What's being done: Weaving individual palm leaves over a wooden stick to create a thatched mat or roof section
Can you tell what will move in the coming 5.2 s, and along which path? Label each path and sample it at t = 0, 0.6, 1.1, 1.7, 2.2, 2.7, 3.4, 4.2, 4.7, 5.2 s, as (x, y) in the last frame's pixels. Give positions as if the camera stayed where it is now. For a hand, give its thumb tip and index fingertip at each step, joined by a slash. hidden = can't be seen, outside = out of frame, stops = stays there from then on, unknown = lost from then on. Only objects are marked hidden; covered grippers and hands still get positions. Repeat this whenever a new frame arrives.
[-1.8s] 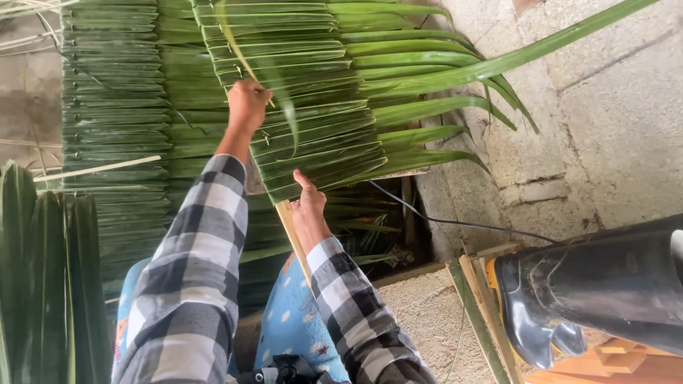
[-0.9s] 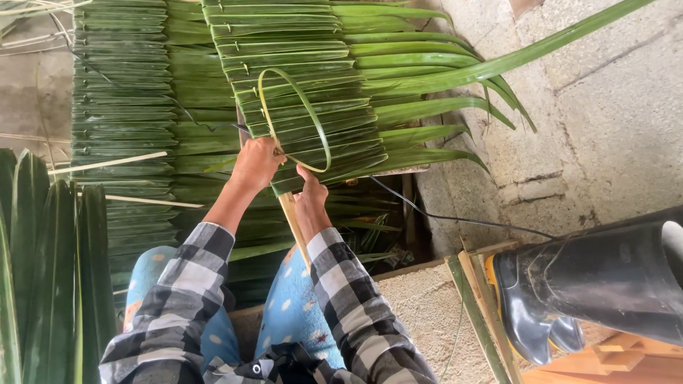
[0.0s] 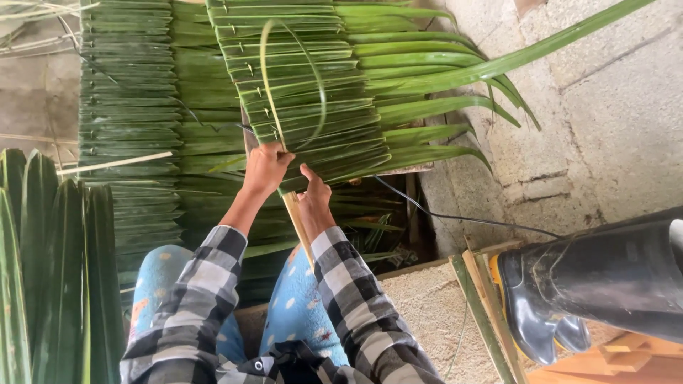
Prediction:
thin pale stitching strip: (290, 59) (324, 66) (339, 77) (335, 89) (322, 96) (320, 97) (302, 113) (303, 111) (298, 113) (295, 114)
left hand: (292, 158)/(285, 159) (282, 177)/(285, 165) (293, 203)/(291, 189) (293, 183)/(297, 175) (292, 181)/(295, 181) (293, 182)/(299, 182) (269, 187)/(268, 180) (258, 178)/(264, 176) (246, 164)/(253, 168) (248, 179)/(255, 175)
right hand: (301, 162)/(312, 181) (304, 152)/(316, 168) (315, 139)/(332, 157) (311, 143)/(328, 163) (305, 149)/(315, 163) (300, 150)/(316, 165) (302, 155)/(321, 173) (305, 154)/(320, 171) (301, 155)/(316, 173) (299, 158)/(315, 176)

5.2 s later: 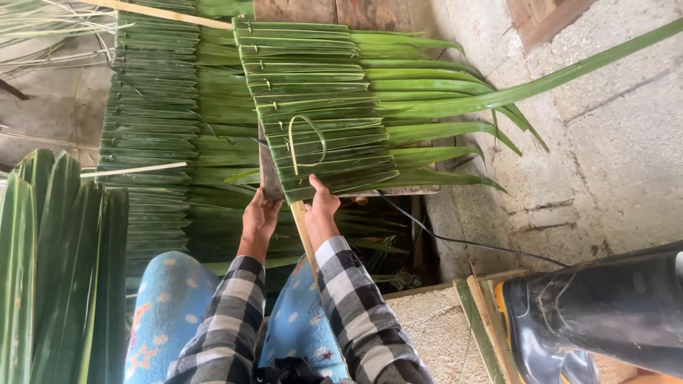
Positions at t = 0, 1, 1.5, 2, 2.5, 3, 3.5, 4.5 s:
thin pale stitching strip: (307, 128) (307, 125) (307, 126) (307, 125) (304, 131) (300, 148) (293, 100) (300, 138)
left hand: (258, 188)/(264, 184) (296, 181)/(293, 179) (305, 183)/(297, 182) (296, 157)/(297, 158) (310, 163)/(308, 162) (305, 70)/(309, 75) outside (307, 152)/(297, 151)

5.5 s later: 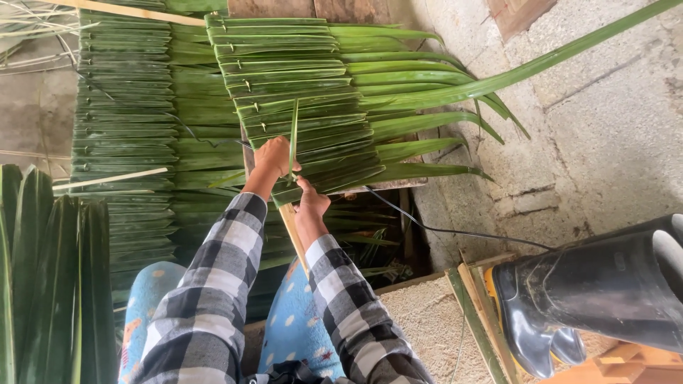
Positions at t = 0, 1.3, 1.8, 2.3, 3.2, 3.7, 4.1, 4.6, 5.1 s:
thin pale stitching strip: (293, 139) (314, 136) (320, 145) (317, 123) (319, 136) (312, 100) stops
left hand: (299, 169)/(289, 155) (312, 197)/(321, 204) (319, 222)/(336, 207) (315, 217)/(323, 216) (322, 236)/(332, 240) (232, 260)/(232, 239) (215, 245)/(231, 246) (223, 247)/(234, 249) (228, 250)/(237, 250)
right hand: (296, 176)/(307, 192) (300, 179)/(308, 195) (343, 217)/(349, 230) (359, 222)/(365, 235) (298, 163)/(312, 183) (323, 181)/(314, 196) (333, 184)/(332, 184) (333, 185)/(335, 183) (345, 202)/(340, 200)

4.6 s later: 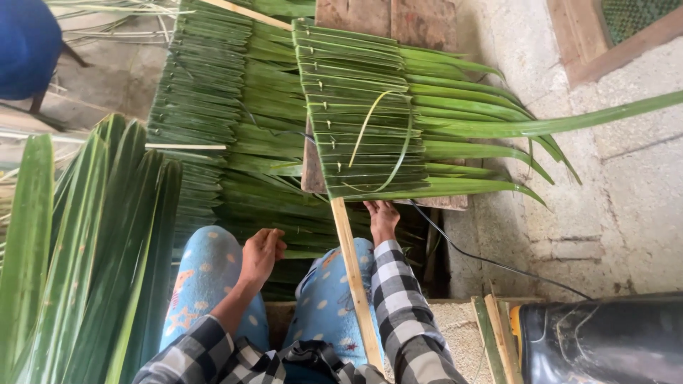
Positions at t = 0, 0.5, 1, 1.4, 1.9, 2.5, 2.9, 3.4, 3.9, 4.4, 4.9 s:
dark green palm leaf: hidden hidden hidden hidden hidden hidden hidden (119, 270) (94, 299) (8, 318) (59, 328)
left hand: (275, 232)/(283, 236) (278, 235)/(284, 237) (196, 237)/(198, 233) (139, 276)/(113, 269) (109, 279)/(80, 278) (104, 281)/(80, 272) (118, 288)/(101, 263) (145, 280)/(138, 281) (108, 290)/(108, 292) outside (101, 289)/(45, 301)
right hand: (378, 193)/(379, 192) (385, 211)/(380, 209) (407, 210)/(386, 206) (388, 209)/(381, 210) (384, 210)/(380, 209) (383, 208)/(378, 208) (382, 207)/(382, 209) (380, 207)/(381, 208) stops

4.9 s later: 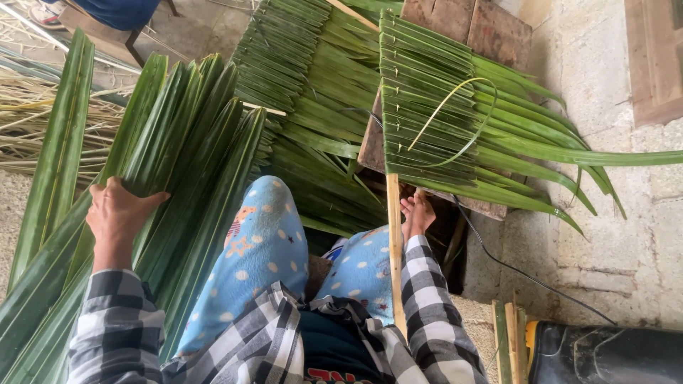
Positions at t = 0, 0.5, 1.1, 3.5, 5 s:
dark green palm leaf: (126, 219) (119, 218) (87, 194) outside (279, 183)
long green palm leaf: (133, 224) (122, 226) (92, 205) outside (265, 194)
left hand: (166, 196)/(119, 193) (153, 188)/(121, 193) (107, 158)/(89, 164) (426, 6)/outside (370, 219)/(384, 182)
right hand: (418, 194)/(415, 192) (419, 194)/(415, 193) (418, 193)/(415, 193) (416, 193)/(414, 192) (446, 241)/(411, 211)

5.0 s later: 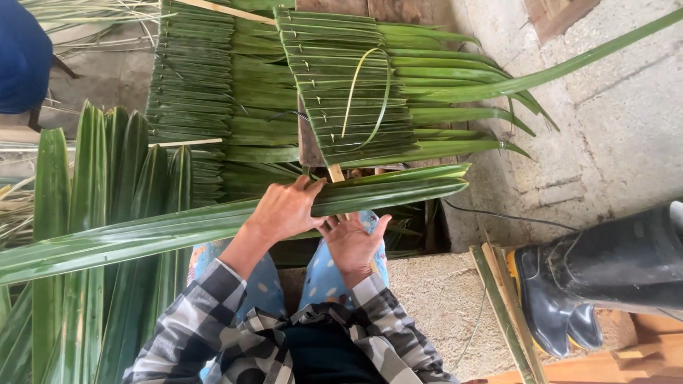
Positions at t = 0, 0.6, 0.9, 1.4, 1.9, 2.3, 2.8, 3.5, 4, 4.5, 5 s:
dark green palm leaf: (219, 217) (207, 213) (211, 215) (216, 206) (213, 212) (219, 214) (220, 216) (239, 205) (239, 204) (242, 196) (243, 197)
long green palm leaf: (208, 231) (211, 235) (226, 230) (226, 227) (227, 229) (208, 238) (209, 239) (223, 232) (223, 230) (226, 214) (227, 214)
left hand: (322, 217)/(322, 179) (308, 195)/(299, 169) (286, 180)/(287, 169) (278, 171)/(285, 181) (298, 192)/(302, 172) (305, 196)/(314, 176) (315, 197)/(321, 180) (338, 191)/(343, 176) (343, 190)/(345, 177) (345, 200)/(333, 167) (335, 196)/(325, 166)
right hand: (395, 215)/(351, 198) (344, 205)/(335, 192) (336, 202)/(335, 186) (313, 210)/(326, 183) (324, 206)/(330, 190) (322, 208)/(327, 195) (326, 209)/(331, 200) (357, 195)/(352, 196) (362, 189)/(360, 195) (372, 174)/(372, 181) (363, 167)/(368, 178)

